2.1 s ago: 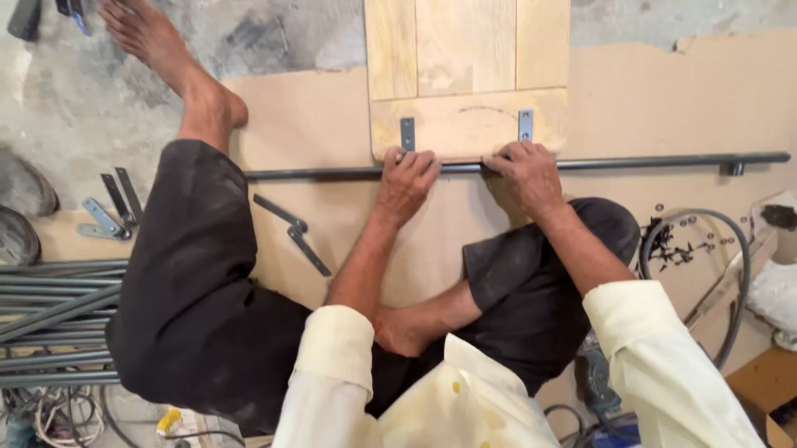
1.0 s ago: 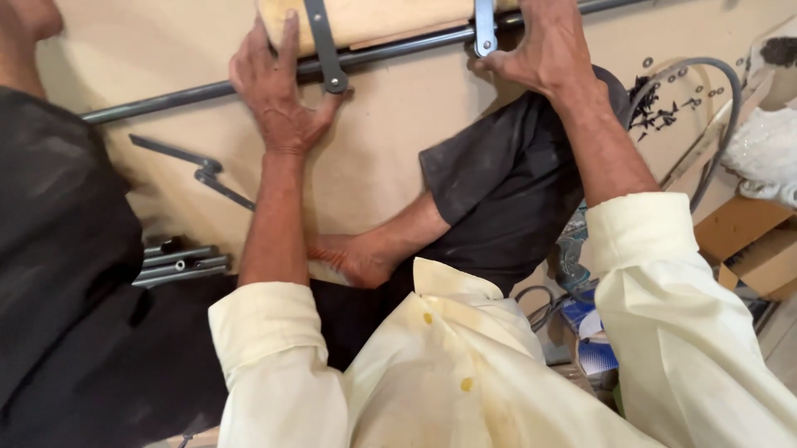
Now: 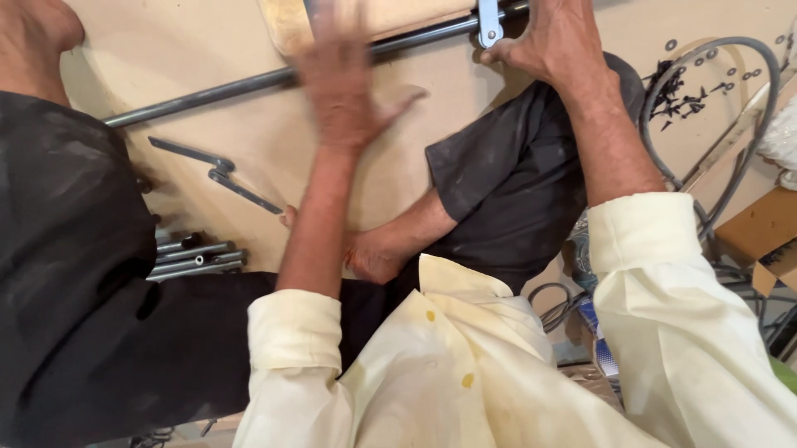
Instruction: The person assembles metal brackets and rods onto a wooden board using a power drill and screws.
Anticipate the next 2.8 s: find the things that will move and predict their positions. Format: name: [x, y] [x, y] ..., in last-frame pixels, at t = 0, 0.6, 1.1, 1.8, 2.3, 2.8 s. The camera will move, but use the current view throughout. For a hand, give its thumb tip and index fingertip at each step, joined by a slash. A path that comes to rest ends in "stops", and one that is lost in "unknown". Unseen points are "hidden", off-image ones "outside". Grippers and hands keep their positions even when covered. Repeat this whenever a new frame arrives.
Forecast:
thin wooden stick: [729, 137] [729, 137] [725, 217] outside hidden hidden
left hand: [423, 93]/[357, 3] [516, 62]/outside [516, 62]/outside [505, 52]/outside [512, 57]/outside [520, 52]/outside
right hand: [490, 59]/outside [718, 168]/[744, 158] [709, 242]/[725, 235] outside unknown

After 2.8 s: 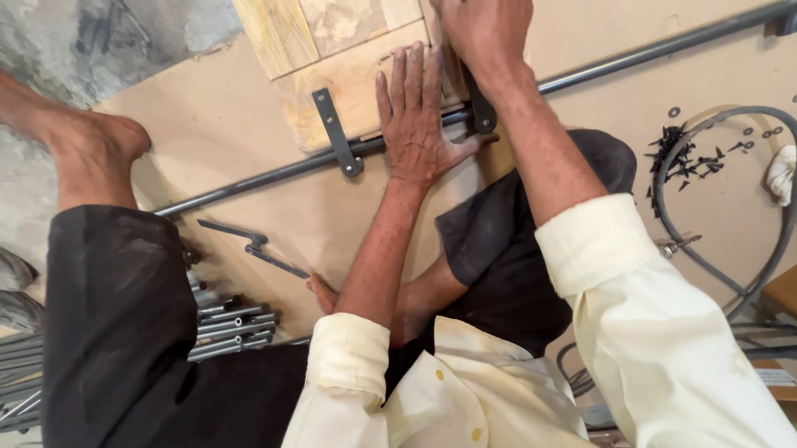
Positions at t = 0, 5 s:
left hand: [497, 130]/[431, 50] [498, 138]/[451, 64]

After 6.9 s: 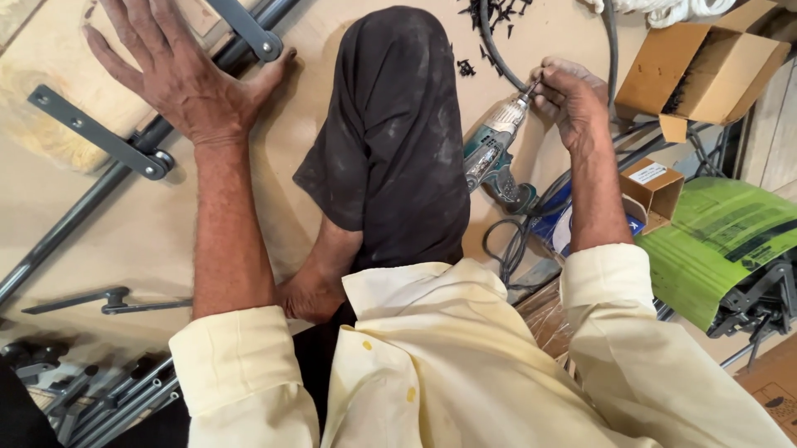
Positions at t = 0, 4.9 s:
teal and silver power drill: [493, 153] outside
right hand: [548, 72]/[548, 63] outside

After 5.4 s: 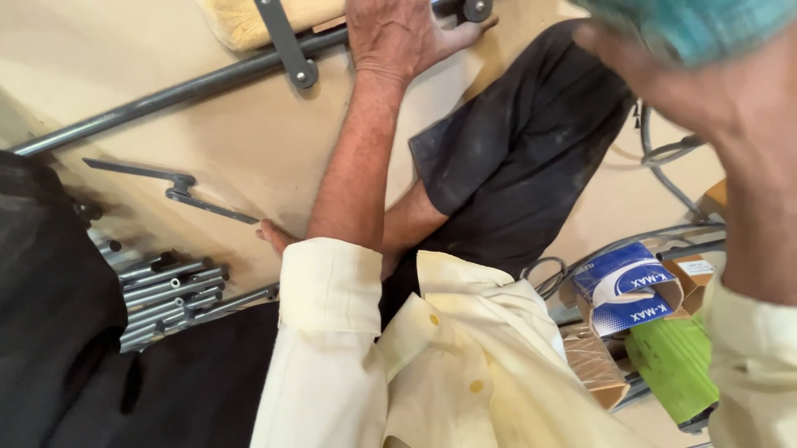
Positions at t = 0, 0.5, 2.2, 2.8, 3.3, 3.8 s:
teal and silver power drill: [685, 25] [600, 208] [577, 217] stops
right hand: [602, 50]/[619, 41] [578, 237]/[619, 206] unknown

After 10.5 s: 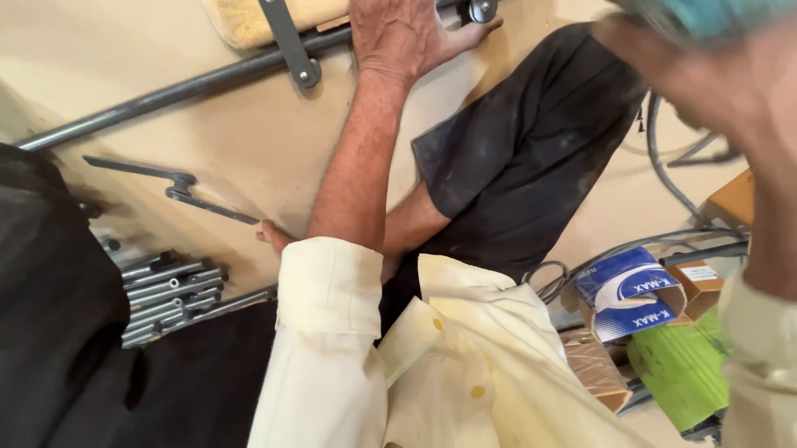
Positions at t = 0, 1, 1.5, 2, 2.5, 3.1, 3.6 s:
teal and silver power drill: [710, 15] [618, 207] [618, 207] [618, 207] [618, 207] [645, 226] [713, 65]
right hand: [612, 58]/[626, 33] [649, 192]/[651, 179] [631, 114]/[633, 115] [659, 139]/[654, 141] [654, 152]/[653, 152] [611, 247]/[655, 218] [646, 89]/[663, 62]

